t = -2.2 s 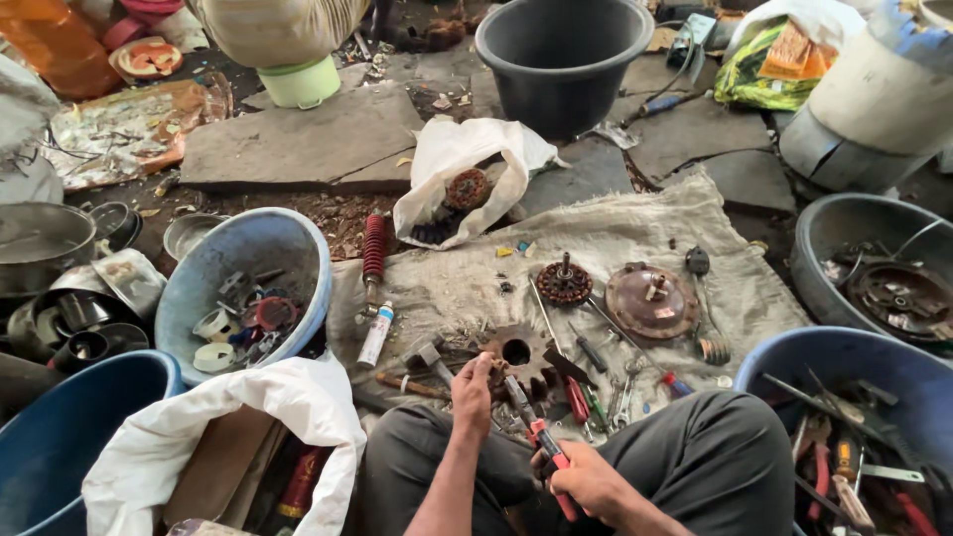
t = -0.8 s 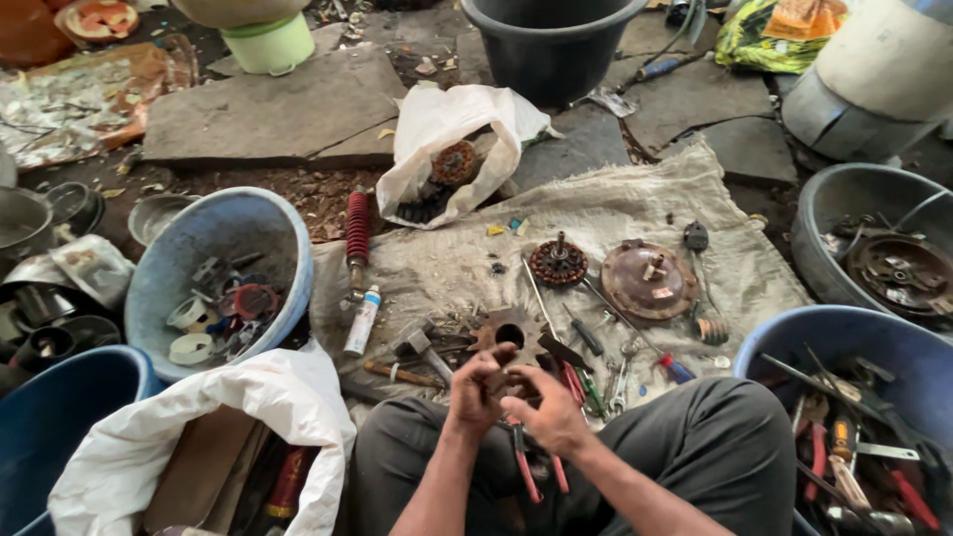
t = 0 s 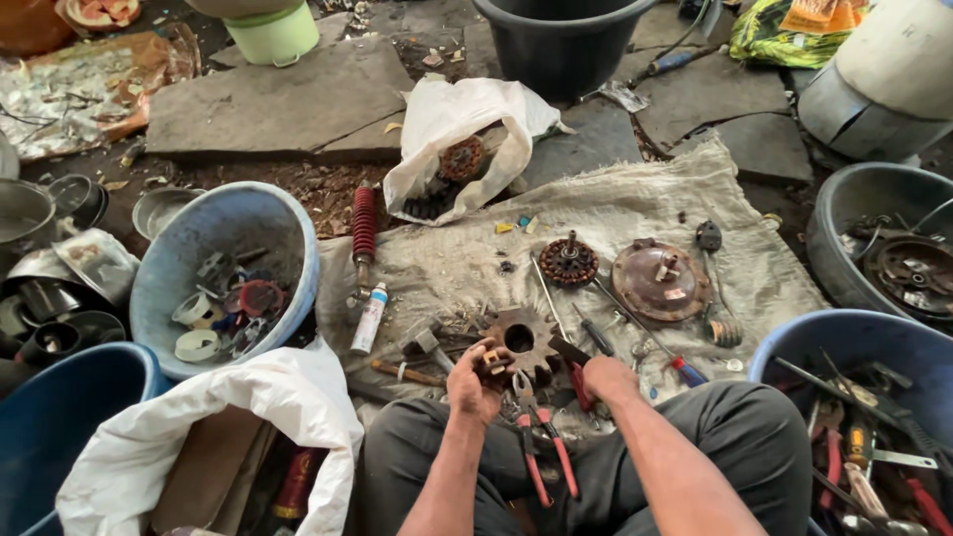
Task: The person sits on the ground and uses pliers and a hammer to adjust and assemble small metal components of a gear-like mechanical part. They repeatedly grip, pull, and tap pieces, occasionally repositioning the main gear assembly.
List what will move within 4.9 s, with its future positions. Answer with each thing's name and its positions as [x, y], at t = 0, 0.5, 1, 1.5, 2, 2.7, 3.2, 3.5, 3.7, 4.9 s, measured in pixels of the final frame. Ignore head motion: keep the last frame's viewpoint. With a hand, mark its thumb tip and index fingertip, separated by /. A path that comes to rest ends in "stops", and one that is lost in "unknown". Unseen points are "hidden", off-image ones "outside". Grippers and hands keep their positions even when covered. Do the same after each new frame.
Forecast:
small metal motor core with copper winding: [496, 362] [492, 372] [498, 374] [499, 378] [505, 392] [496, 375] stops
small green-handled screwdriver: [567, 396] [532, 404] [522, 407] [526, 407] [533, 393] [541, 384] [530, 390] stops
left hand: [479, 349]/[490, 342] [481, 344]/[497, 356] [486, 346]/[502, 360] [490, 346]/[508, 363] [480, 335]/[524, 359] [462, 344]/[500, 351] [466, 341]/[504, 360] stops
right hand: [594, 403]/[597, 390] [537, 411]/[529, 409] [519, 414]/[521, 411] [521, 415]/[525, 406] [525, 422]/[522, 381] [537, 389]/[531, 380] [528, 395]/[524, 380] [532, 392]/[522, 391] [526, 388]/[520, 388] [525, 393]/[523, 397]

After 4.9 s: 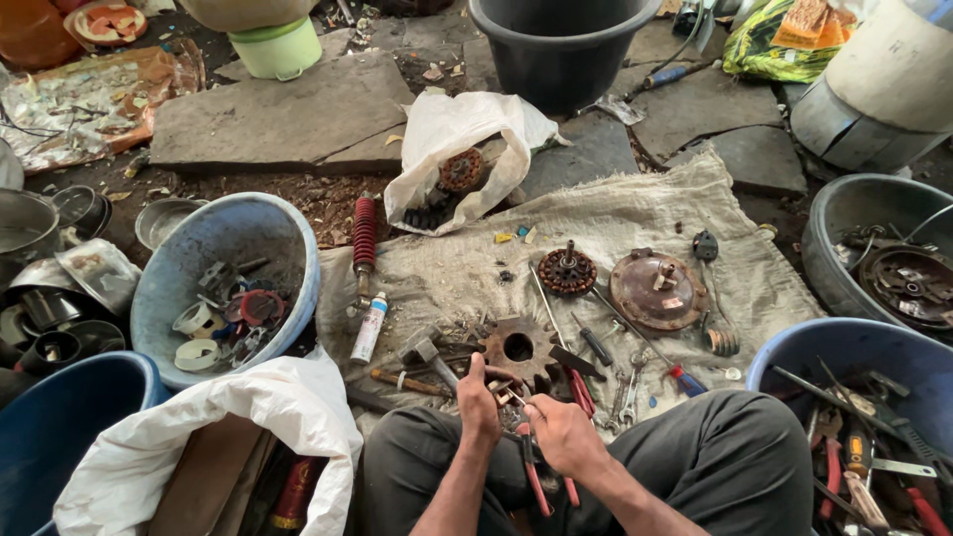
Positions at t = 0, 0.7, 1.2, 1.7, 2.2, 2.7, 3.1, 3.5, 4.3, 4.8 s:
small green-handled screwdriver: [526, 405] [516, 404] [518, 408] [514, 407] [511, 405] [508, 404] [517, 398] [517, 400] [509, 409] [549, 399]
right hand: [527, 406]/[525, 410] [522, 409]/[521, 409] [518, 421]/[512, 400] [525, 421]/[513, 396] [522, 418]/[508, 397] [513, 413]/[505, 397] [515, 410]/[510, 393] [519, 410]/[513, 391] [513, 414]/[504, 406] [538, 399]/[534, 391]

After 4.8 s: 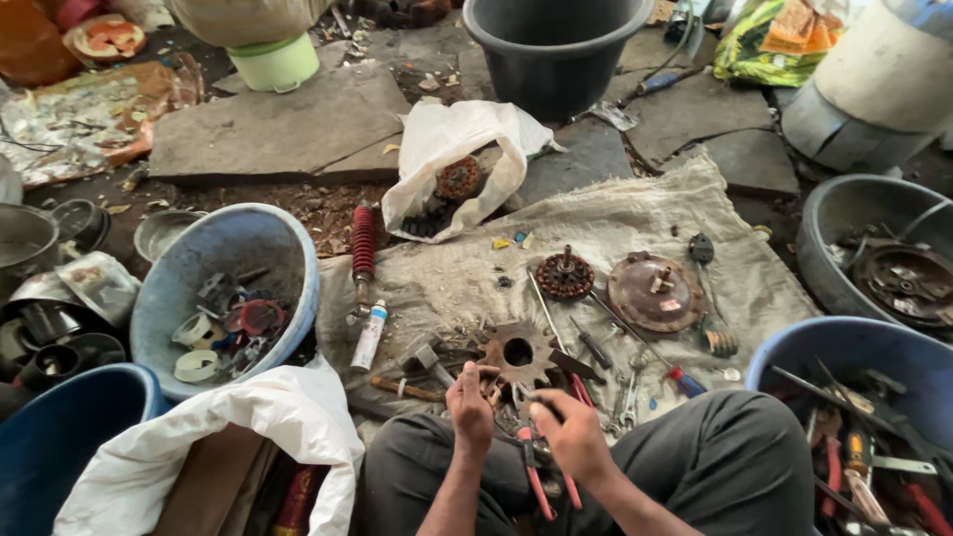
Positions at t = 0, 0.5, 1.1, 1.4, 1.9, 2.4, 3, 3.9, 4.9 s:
red and black handled pliers: [538, 451] [538, 451] [538, 451] [538, 451] [485, 367] [384, 236] [307, 230] [371, 267] [383, 271]
small metal motor core with copper winding: [488, 390] [520, 386] [525, 380] [474, 334] [488, 349] stops
small green-handled screwdriver: [545, 404] [546, 395] [556, 388] [595, 370] [597, 378] stops
left hand: [470, 367]/[496, 373] [488, 370]/[511, 355] [513, 378]/[516, 356] [486, 331]/[478, 327] [502, 352]/[477, 337] [499, 352]/[466, 326] [496, 351]/[458, 324] [491, 353]/[455, 328] [492, 351]/[464, 321]
right hand: [534, 404]/[530, 396] [532, 396]/[528, 393] [540, 385]/[533, 381] [576, 378]/[597, 359] [526, 458]/[544, 421] [531, 400]/[524, 376] [513, 374]/[511, 352] [516, 373]/[517, 369] [522, 370]/[524, 368]

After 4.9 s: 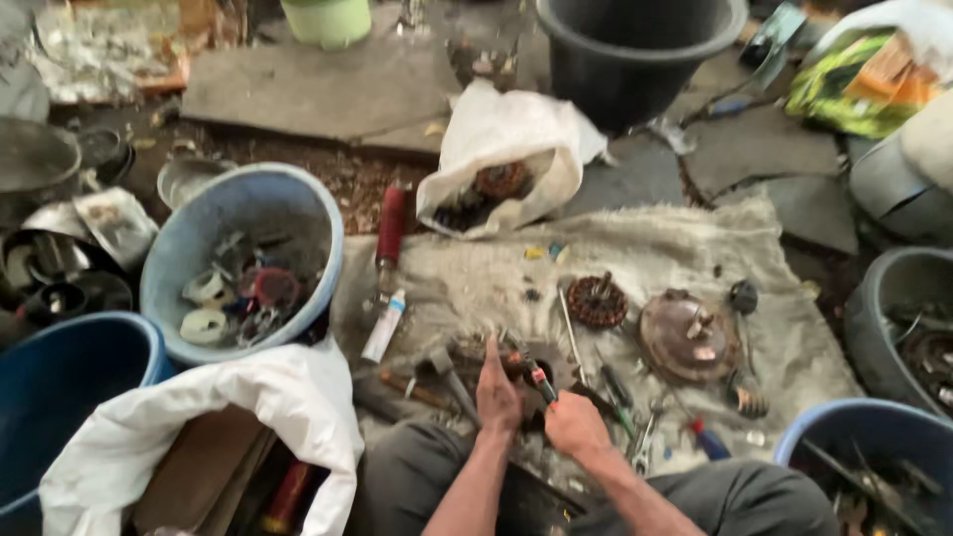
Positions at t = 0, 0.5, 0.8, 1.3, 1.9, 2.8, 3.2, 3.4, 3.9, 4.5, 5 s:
red and black handled pliers: [542, 383] [564, 374] [559, 373] [552, 348] [547, 348] [569, 390] [543, 516] [541, 514] [536, 507] [541, 504] [528, 509]
small metal motor core with copper winding: [512, 363] [507, 355] [509, 351] [506, 348] [508, 351] [515, 351] [504, 385] [510, 401] [510, 409] [517, 414] [502, 415]
left hand: [520, 366]/[497, 329] [517, 362]/[496, 337] [523, 365]/[496, 337] [523, 361]/[509, 349] [523, 360]/[511, 348] [528, 357]/[520, 339] [487, 354]/[504, 365] [493, 374]/[508, 385] [497, 381]/[511, 393] [505, 382]/[521, 402] [494, 372]/[501, 398]
right hand: [552, 397]/[554, 394] [557, 394]/[556, 403] [553, 395]/[559, 405] [553, 382]/[559, 380] [558, 381]/[559, 361] [567, 415]/[569, 420] outside/[529, 521] outside/[523, 532] outside/[525, 524] outside/[525, 523] outside/[519, 512]

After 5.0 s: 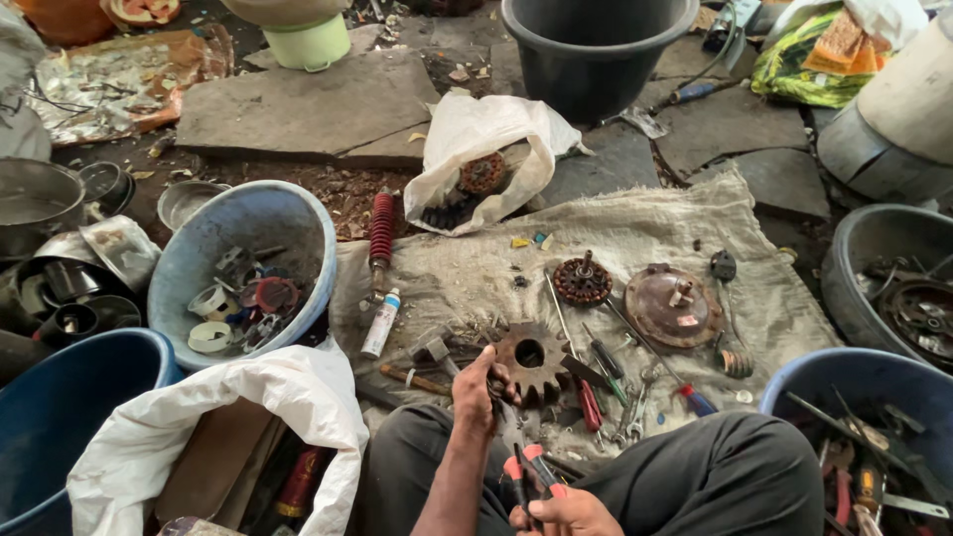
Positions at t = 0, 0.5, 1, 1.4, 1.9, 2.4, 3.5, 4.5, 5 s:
red and black handled pliers: [527, 469] [552, 456] [540, 452] [542, 457] [545, 451] [542, 436] [559, 442] [566, 438] [552, 435]
left hand: [485, 349]/[494, 372] [502, 356]/[511, 355] [506, 358]/[504, 377] [507, 362]/[508, 380] [501, 361]/[506, 377] [486, 347]/[500, 364] [496, 345]/[512, 377] [514, 367]/[513, 384] [498, 360]/[506, 372]
right hand: [540, 509]/[519, 475] [551, 500]/[559, 444] [553, 499]/[560, 439] [565, 502]/[556, 437] [569, 498]/[554, 436] [555, 477]/[554, 412] [570, 488]/[560, 431] [571, 467]/[568, 421] [566, 478]/[563, 425]

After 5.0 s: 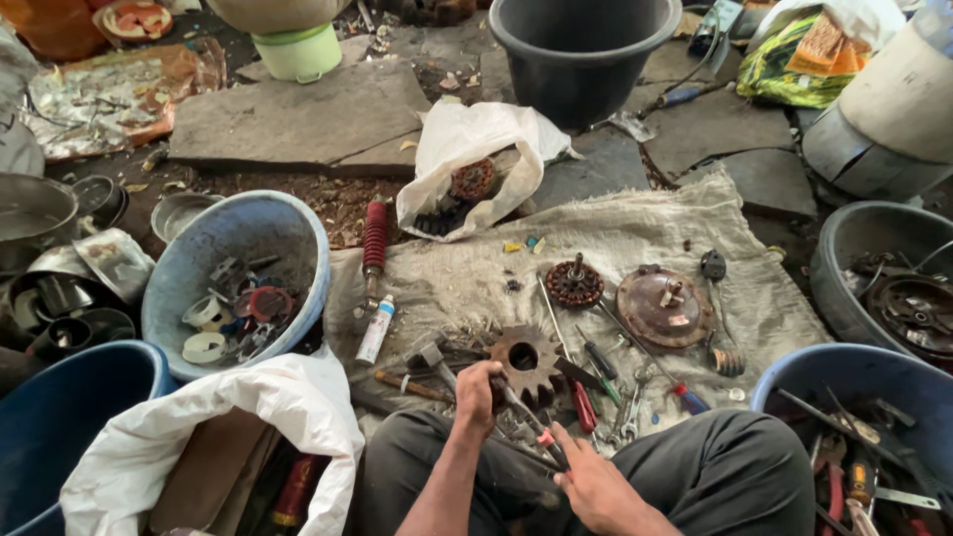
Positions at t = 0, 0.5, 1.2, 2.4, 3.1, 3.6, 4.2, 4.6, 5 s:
red and black handled pliers: [548, 439] [548, 444] [545, 448] [544, 449] [572, 506] [838, 333] [800, 354] [567, 459] [545, 463]
small metal motor core with copper winding: [494, 386] [497, 388] [496, 386] [492, 391] [431, 354] [474, 370] [478, 366] [499, 391] [496, 386]
left hand: [494, 365]/[501, 377] [501, 368]/[510, 378] [493, 357]/[504, 376] [498, 361]/[498, 376] [407, 335]/[417, 353] [481, 357]/[481, 343] [473, 343]/[484, 345] [477, 361]/[503, 373] [475, 361]/[500, 375]
right hand: [562, 481]/[559, 429] [572, 480]/[565, 428] [548, 486]/[535, 454] [550, 505]/[541, 450] [591, 528]/[575, 480] [819, 348]/[798, 351] [790, 358]/[782, 337] [577, 512]/[548, 455] [556, 517]/[531, 470]

